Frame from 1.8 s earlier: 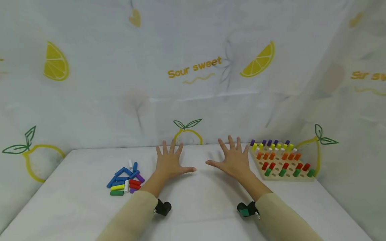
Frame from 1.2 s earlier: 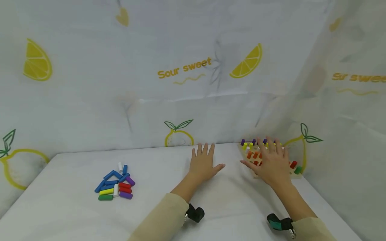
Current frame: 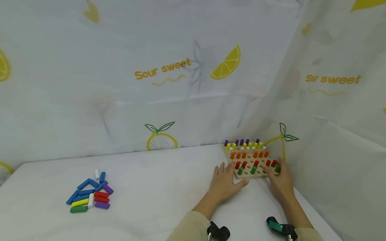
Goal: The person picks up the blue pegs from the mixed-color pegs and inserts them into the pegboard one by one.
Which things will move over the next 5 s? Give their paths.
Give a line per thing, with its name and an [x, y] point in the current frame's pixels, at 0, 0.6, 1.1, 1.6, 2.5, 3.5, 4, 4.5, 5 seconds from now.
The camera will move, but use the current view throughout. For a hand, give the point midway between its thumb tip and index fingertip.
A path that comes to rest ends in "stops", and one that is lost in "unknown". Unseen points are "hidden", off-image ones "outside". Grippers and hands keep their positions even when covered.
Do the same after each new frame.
wooden pegboard with colored pegs: [250, 161] [245, 162] [234, 162] [220, 164] [188, 167] [160, 170] stops
left hand: [246, 171] [244, 173] [233, 176] [216, 179] [179, 185] [147, 187] [145, 188] [145, 189] [137, 188]
right hand: [277, 163] [271, 165] [260, 165] [244, 166] [211, 170] [184, 173] [188, 172] [187, 179] [188, 178]

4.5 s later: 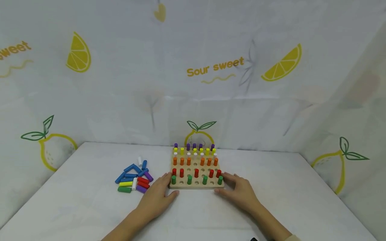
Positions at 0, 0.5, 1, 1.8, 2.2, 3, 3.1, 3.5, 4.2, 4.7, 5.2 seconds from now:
blue peg: [129, 168] [129, 168] [130, 168] [130, 167] [129, 167] [137, 161] [140, 159] [154, 158] [173, 160] [173, 164] [174, 165]
left hand: [180, 184] [173, 181] [143, 167] [137, 168] [137, 168] [143, 162] [146, 162] [160, 159] [179, 158] [179, 162] [180, 164]

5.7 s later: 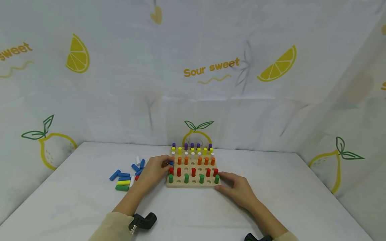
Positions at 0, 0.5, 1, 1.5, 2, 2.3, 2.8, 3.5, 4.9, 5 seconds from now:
blue peg: [142, 163] [142, 163] [142, 163] [142, 163] [142, 163] [144, 163] [146, 162] [148, 159] [175, 160] [176, 161]
left hand: [177, 165] [177, 165] [177, 165] [166, 159] [149, 156] [148, 160] [151, 162] [154, 160] [181, 158] [181, 159]

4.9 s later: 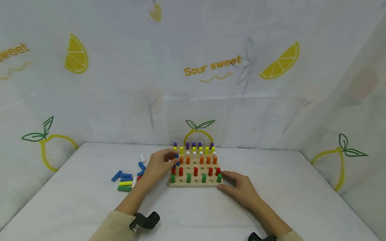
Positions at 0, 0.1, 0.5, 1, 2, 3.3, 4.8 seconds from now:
left hand: [183, 158] [183, 159] [185, 162] [185, 162] [186, 165] [150, 157] [147, 167]

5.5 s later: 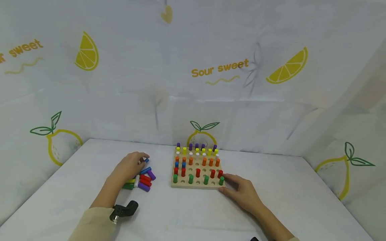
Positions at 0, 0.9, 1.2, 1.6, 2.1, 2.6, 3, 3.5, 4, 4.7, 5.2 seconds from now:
blue peg: [145, 161] [159, 156] [166, 154] [179, 154] [191, 155] [191, 162] [190, 163] [190, 165] stops
left hand: [151, 162] [164, 158] [172, 156] [185, 154] [198, 155] [198, 158] [196, 162] [196, 164] [196, 165] [197, 167] [187, 161]

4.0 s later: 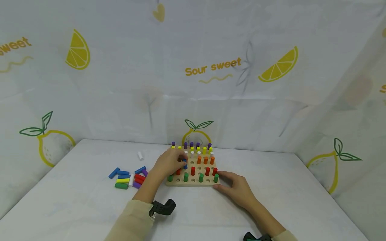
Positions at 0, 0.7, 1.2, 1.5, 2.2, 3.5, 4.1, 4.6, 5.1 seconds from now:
blue peg: [114, 173] [114, 173] [114, 173] [114, 173] [114, 173] [116, 170] [128, 162] [149, 161] [168, 157]
left hand: [191, 164] [192, 165] [181, 159] [170, 156] [126, 162] [119, 172] [135, 164] [156, 163] [176, 157]

